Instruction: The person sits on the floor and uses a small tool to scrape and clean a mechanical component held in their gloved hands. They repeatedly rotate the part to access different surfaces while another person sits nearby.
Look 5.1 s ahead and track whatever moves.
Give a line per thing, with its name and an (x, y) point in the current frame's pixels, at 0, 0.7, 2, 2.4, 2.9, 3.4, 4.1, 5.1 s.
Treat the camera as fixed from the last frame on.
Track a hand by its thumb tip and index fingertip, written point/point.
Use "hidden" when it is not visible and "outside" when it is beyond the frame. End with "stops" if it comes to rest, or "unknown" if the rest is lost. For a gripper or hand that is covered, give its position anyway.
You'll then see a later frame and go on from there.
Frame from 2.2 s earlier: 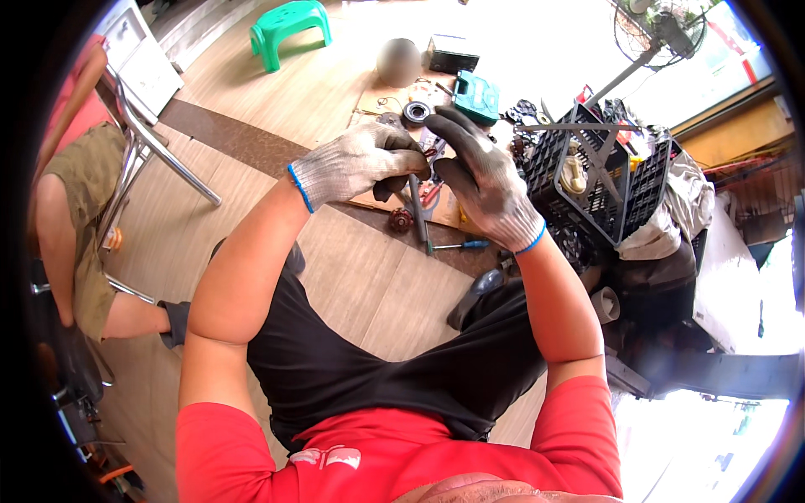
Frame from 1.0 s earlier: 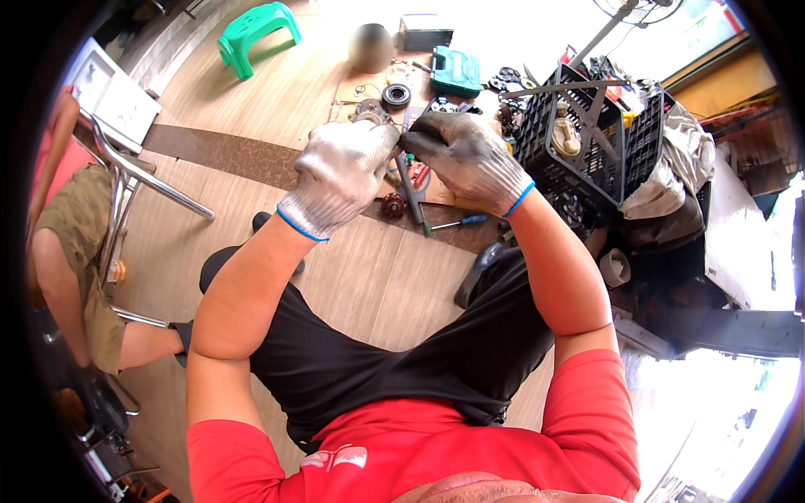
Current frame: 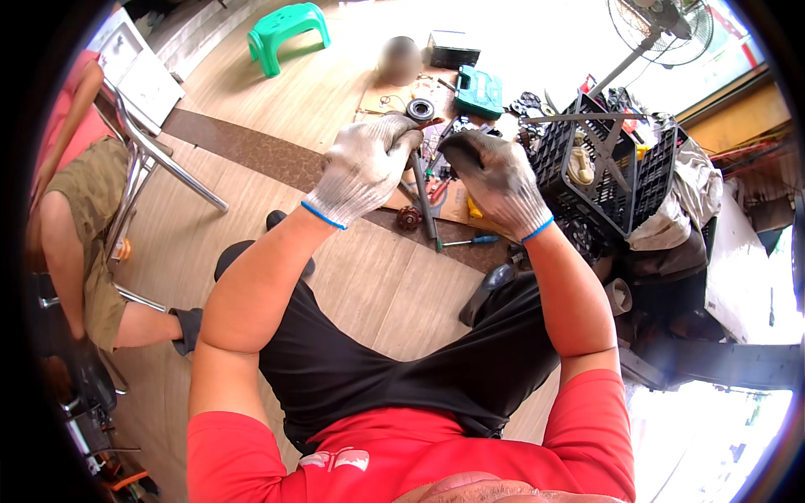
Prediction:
twisted copper wire bundle: (428, 124) hidden (437, 155) (440, 166) (444, 170) (438, 172) (438, 161) (439, 151)
left hand: (415, 135)/(413, 132) (379, 128)/(381, 120) (421, 156)/(422, 144) (424, 168)/(423, 169) (427, 169)/(422, 168) (427, 177)/(432, 160) (422, 168)/(421, 157) (419, 157)/(414, 165)
right hand: (447, 152)/(448, 149) (464, 322)/(440, 317) (449, 163)/(456, 155) (459, 172)/(463, 166) (455, 173)/(461, 166) (451, 178)/(459, 172) (453, 165)/(455, 158) (463, 169)/(463, 129)

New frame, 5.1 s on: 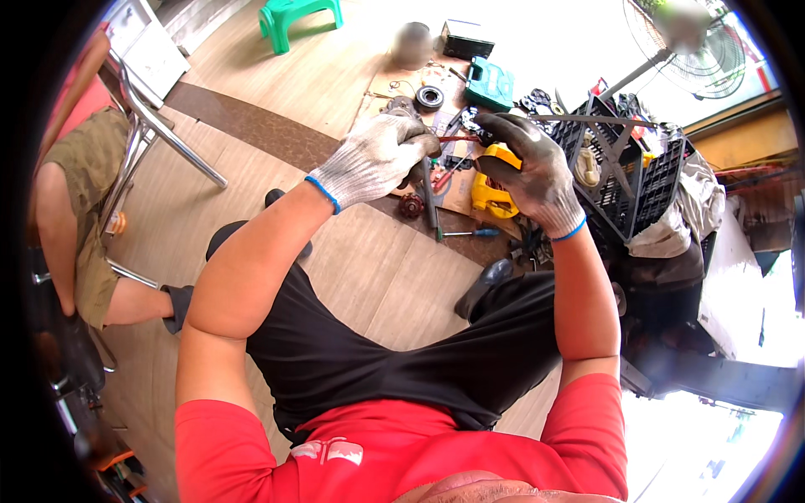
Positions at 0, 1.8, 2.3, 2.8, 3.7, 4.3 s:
twisted copper wire bundle: (455, 138) hidden (454, 170) (445, 178) (449, 178) (453, 176)
left hand: (435, 143)/(428, 151) (439, 180)/(438, 174) (428, 178)/(444, 169) (431, 185)/(434, 174) (436, 187)/(446, 175) (429, 178)/(446, 165)
right hand: (478, 159)/(482, 119) (457, 180)/(458, 172) (454, 176)/(450, 181) (456, 176)/(460, 175) (463, 174)/(461, 173) (465, 174)/(461, 176)

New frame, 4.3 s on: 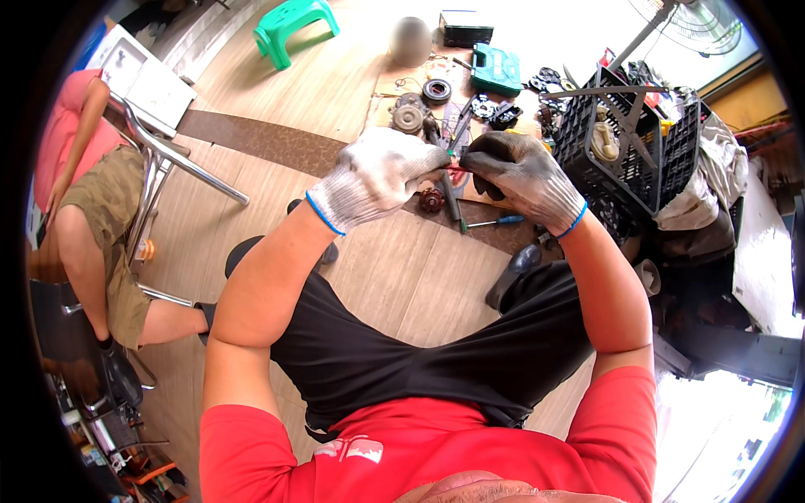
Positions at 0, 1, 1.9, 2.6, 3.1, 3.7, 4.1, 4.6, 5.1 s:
twisted copper wire bundle: (454, 167) (448, 159) (459, 163) (465, 152) (473, 176) (465, 128) (457, 127) hidden hidden
left hand: (431, 172)/(445, 156) (412, 118)/(426, 143) (433, 159)/(449, 145) (445, 151)/(439, 178) (453, 173)/(442, 200) (441, 130)/(447, 160) (443, 142)/(441, 141) (451, 149)/(443, 132) (440, 168)/(438, 152)
right hand: (464, 163)/(462, 166) (470, 152)/(468, 158) (467, 152)/(465, 160) (494, 151)/(483, 101) (472, 188)/(457, 153) (461, 142)/(453, 137) (458, 125)/(449, 131) (459, 153)/(481, 153) (461, 162)/(468, 155)

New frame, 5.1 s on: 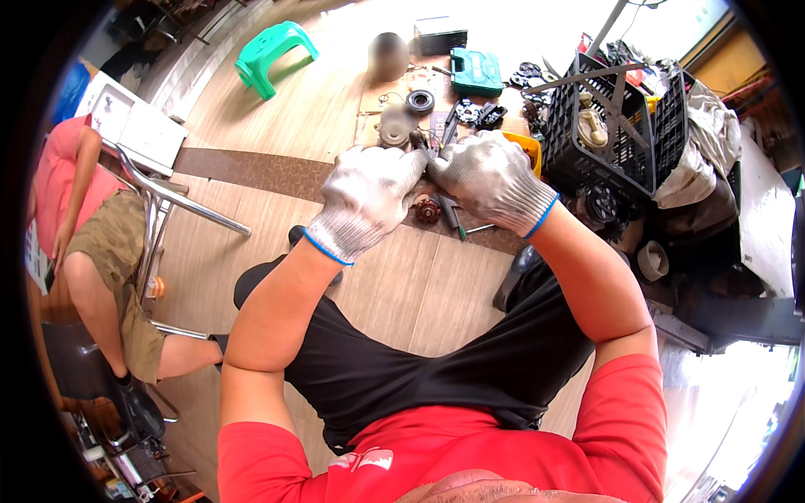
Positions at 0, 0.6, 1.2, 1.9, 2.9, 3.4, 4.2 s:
twisted copper wire bundle: hidden (434, 139) (430, 125) (429, 172) (414, 149) (398, 174) (401, 157)
left hand: (422, 181)/(417, 166) (411, 164)/(411, 143) (391, 130)/(389, 127) (391, 158)/(392, 166) (362, 124)/(373, 135) (378, 132)/(368, 141) (369, 132)/(371, 152)
right hand: (442, 173)/(449, 164) (449, 152)/(449, 143) (418, 164)/(415, 160) (431, 157)/(424, 141) (400, 165)/(392, 156) (422, 158)/(427, 150) (420, 152)/(419, 138)

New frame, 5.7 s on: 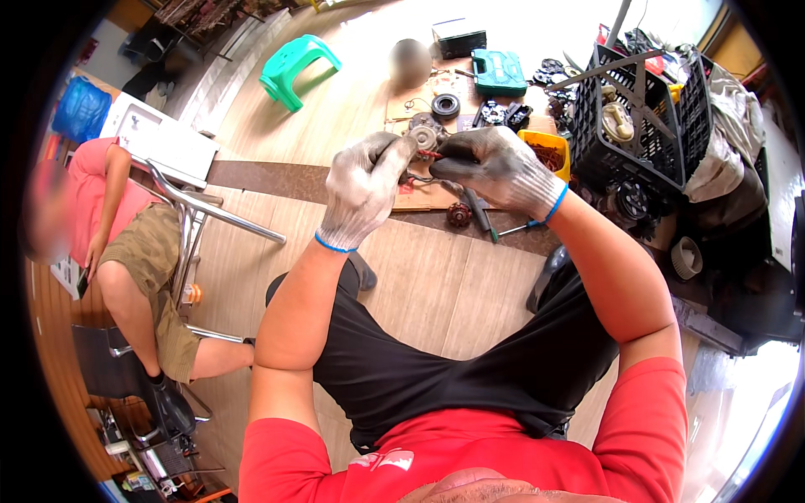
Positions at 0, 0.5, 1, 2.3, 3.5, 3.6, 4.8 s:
twisted copper wire bundle: (429, 155) (431, 168) (432, 171) (449, 174) (444, 170) stops
left hand: (407, 144)/(409, 156) (415, 170)/(422, 148) (415, 164)/(417, 170) (435, 163)/(428, 189) (422, 170)/(418, 161) (420, 172)/(416, 164) (433, 169)/(422, 163)
right hand: (435, 171)/(445, 159) (441, 187)/(442, 185) (440, 182)/(458, 171) (453, 188)/(467, 171) (443, 187)/(457, 167) (444, 188)/(455, 165) (451, 184)/(459, 171)

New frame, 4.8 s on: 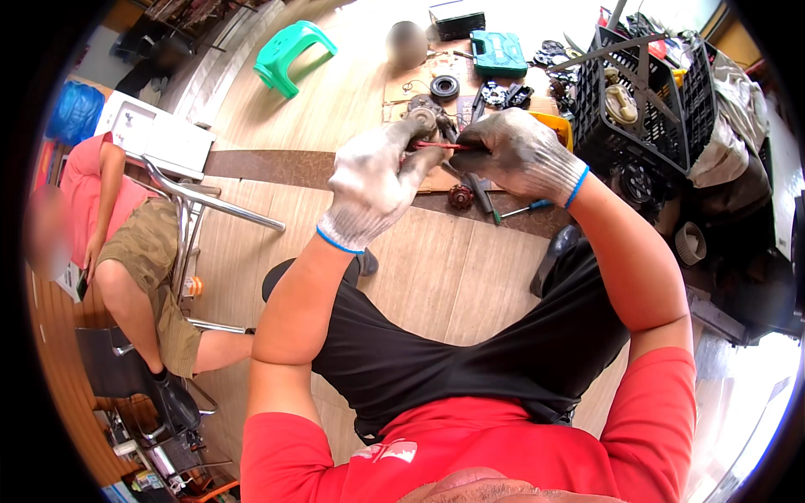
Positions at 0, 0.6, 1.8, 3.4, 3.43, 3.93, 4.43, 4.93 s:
twisted copper wire bundle: (440, 146) (450, 159) (450, 160) (440, 149) (439, 149) (435, 144) (444, 149) (451, 138)
left hand: (435, 148)/(423, 142) (437, 149)/(428, 182) (431, 159)/(420, 160) (425, 139)/(421, 168) (424, 136)/(423, 170) (411, 136)/(413, 167) (430, 156)/(420, 150) (421, 142)/(420, 170)
right hand: (454, 164)/(462, 150) (456, 166)/(469, 152) (458, 175)/(469, 160) (477, 144)/(471, 131) (479, 141)/(473, 129) (470, 139)/(467, 125) (464, 156)/(472, 138) (477, 154)/(456, 93)

